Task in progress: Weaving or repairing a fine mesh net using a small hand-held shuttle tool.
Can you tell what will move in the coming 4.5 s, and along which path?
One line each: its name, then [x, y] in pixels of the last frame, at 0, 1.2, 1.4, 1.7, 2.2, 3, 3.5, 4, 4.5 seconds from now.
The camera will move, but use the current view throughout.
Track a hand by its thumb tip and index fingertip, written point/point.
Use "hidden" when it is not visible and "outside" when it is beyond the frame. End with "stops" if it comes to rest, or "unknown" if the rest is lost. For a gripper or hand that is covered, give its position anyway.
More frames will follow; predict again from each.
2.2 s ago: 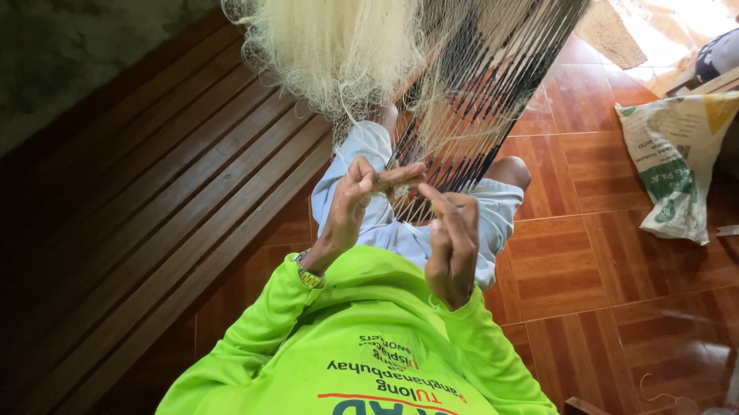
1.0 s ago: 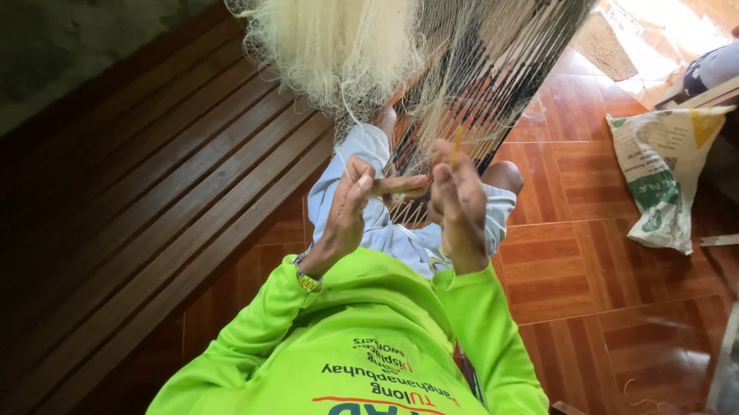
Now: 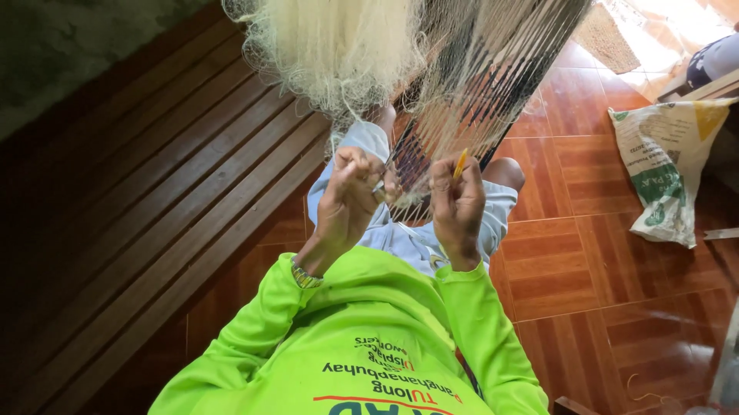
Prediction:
yellow netting shuttle: [460, 167] [453, 168] [451, 168] [448, 168] [453, 172] [444, 242] [428, 236] [378, 271] [294, 257]
fine white mesh net: [338, 62] [337, 64] [337, 64] [336, 64] [338, 69] [342, 73] [336, 78] [337, 71] [337, 69]
left hand: [351, 163]/[361, 163] [359, 158]/[362, 167] [360, 169]/[359, 170] [353, 178]/[357, 172] [362, 185]/[358, 173] [396, 184]/[371, 177] [390, 182]/[369, 175] [409, 194]/[373, 175] [405, 189]/[366, 170]
right hand: [442, 168]/[439, 174] [435, 169]/[431, 173] [434, 168]/[430, 172] [431, 168]/[426, 173] [434, 174]/[430, 175] [421, 214]/[414, 200] [445, 244]/[437, 227] [390, 275]/[369, 259] [311, 261]/[290, 247]

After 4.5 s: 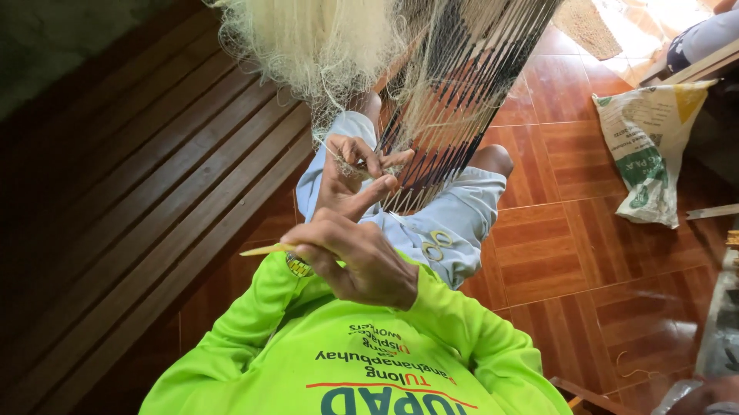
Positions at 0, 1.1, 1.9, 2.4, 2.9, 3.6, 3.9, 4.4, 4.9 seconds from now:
yellow netting shuttle: [283, 247] [245, 203] [239, 186] [227, 192] [216, 212] [213, 212] [213, 214] [221, 215] [219, 221]
fine white mesh net: [320, 54] [327, 51] [329, 45] stops
left hand: [394, 176]/[354, 158] [361, 187]/[355, 155] [370, 169]/[344, 156] [369, 169]/[346, 158] [367, 172]/[346, 161] [371, 172]/[347, 160] [371, 168]/[347, 160] [365, 165]/[347, 158] [366, 165]/[344, 155]
right hand: [300, 250]/[277, 237] [260, 208]/[239, 194] [255, 191]/[236, 183] [250, 199]/[229, 187] [239, 213]/[220, 207] [237, 211]/[217, 204] [241, 213]/[221, 205] [242, 218]/[220, 210] [241, 223]/[217, 215]

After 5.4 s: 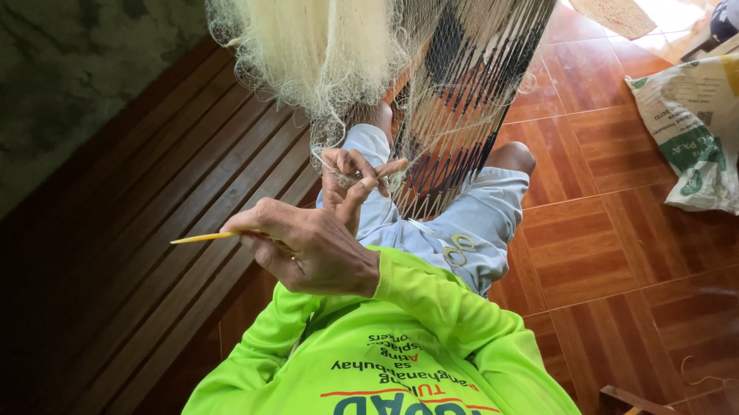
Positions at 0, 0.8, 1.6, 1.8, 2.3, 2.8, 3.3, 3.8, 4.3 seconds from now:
yellow netting shuttle: [224, 235] [382, 224] [393, 166] [393, 163] [392, 163] [394, 167] [382, 172] [357, 173] [362, 173]
fine white mesh net: [321, 62] [312, 60] [309, 61] [309, 62] [309, 63] [309, 63] [310, 64] [312, 72] [315, 76]
left hand: [373, 181]/[346, 172] [344, 158]/[334, 171] [359, 158]/[341, 173] [353, 157]/[337, 174] [354, 158]/[337, 174] [352, 157]/[335, 175] [360, 163]/[340, 178] [360, 171]/[346, 183] [360, 169]/[345, 185]
right hand: [237, 247]/[210, 240] [404, 221]/[385, 220] [423, 169]/[400, 159] [420, 167]/[398, 157] [413, 165]/[391, 157] [407, 170]/[393, 162] [393, 175]/[384, 149] [368, 174]/[359, 162] [351, 174]/[338, 181]

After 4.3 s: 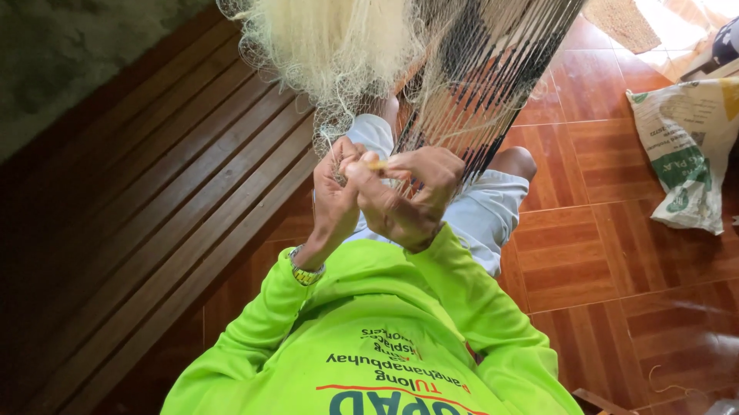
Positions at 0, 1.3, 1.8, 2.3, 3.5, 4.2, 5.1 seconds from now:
yellow netting shuttle: [379, 166] [342, 183] [397, 158] [381, 151] [356, 176] [490, 156] [551, 224]
left hand: [373, 161]/[355, 176] [380, 174]/[363, 175] [354, 184]/[353, 182] [320, 169]/[339, 179] [367, 158]/[345, 177] [344, 154]/[341, 169] [374, 153]/[352, 160]
right hand: [367, 166]/[353, 173] [331, 197]/[325, 188] [342, 197]/[337, 184] [330, 196]/[336, 187] [416, 157]/[391, 144] [492, 176]/[492, 165] [519, 239]/[482, 228]

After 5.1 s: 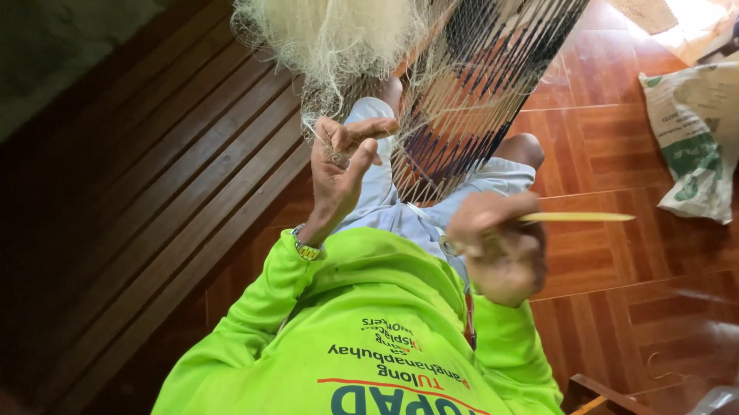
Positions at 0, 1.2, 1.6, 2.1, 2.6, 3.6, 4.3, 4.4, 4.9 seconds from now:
yellow netting shuttle: [557, 217] [250, 196] [246, 156] [511, 124] [471, 200] [417, 301] [408, 234] [410, 204] [398, 134]
fine white mesh net: [335, 48] [345, 39] [333, 37] [312, 49] [321, 58] [322, 40] [327, 25] [325, 23] [321, 24]
left hand: [372, 139]/[349, 147] [389, 140]/[351, 147] [360, 150]/[360, 133] [346, 136]/[328, 148] [360, 140]/[346, 150] [369, 142]/[345, 149] [359, 132]/[354, 155] [354, 131]/[353, 155] [348, 133]/[344, 160]
right hand: [522, 232]/[484, 220] [274, 196]/[254, 210] [280, 155]/[256, 170] [510, 147]/[476, 136] [432, 211]/[421, 196] [415, 291]/[394, 281] [415, 240]/[399, 233] [422, 213]/[413, 206] [418, 146]/[400, 132]

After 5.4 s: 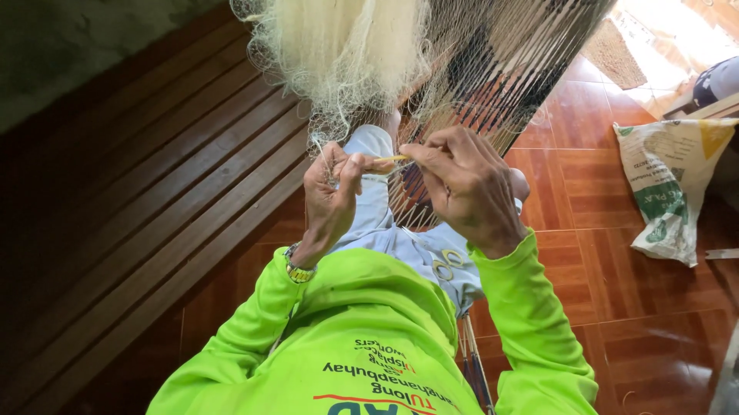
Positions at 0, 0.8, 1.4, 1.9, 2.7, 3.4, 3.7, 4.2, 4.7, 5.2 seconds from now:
yellow netting shuttle: [398, 159] [385, 178] [428, 241] [402, 182] [411, 185] [397, 178] [393, 170] [393, 169] [398, 202] [426, 215]
fine white mesh net: [343, 62] [341, 58] [341, 66] [339, 71] [341, 84] [341, 104] [344, 102] [349, 108] stops
left hand: [364, 156]/[358, 185] [374, 165]/[355, 182] [365, 172]/[353, 180] [349, 170]/[355, 179] [348, 166]/[347, 175] [359, 169]/[353, 176] [357, 168]/[345, 175] [361, 169]/[351, 177] stops
right hand: [423, 155]/[405, 152] [384, 178]/[374, 168] [417, 273]/[413, 258] [422, 192]/[410, 167] [432, 189]/[413, 174] [413, 185]/[398, 175] [415, 182]/[401, 169] [408, 180]/[399, 167] [397, 206]/[396, 177] [430, 222]/[417, 209]

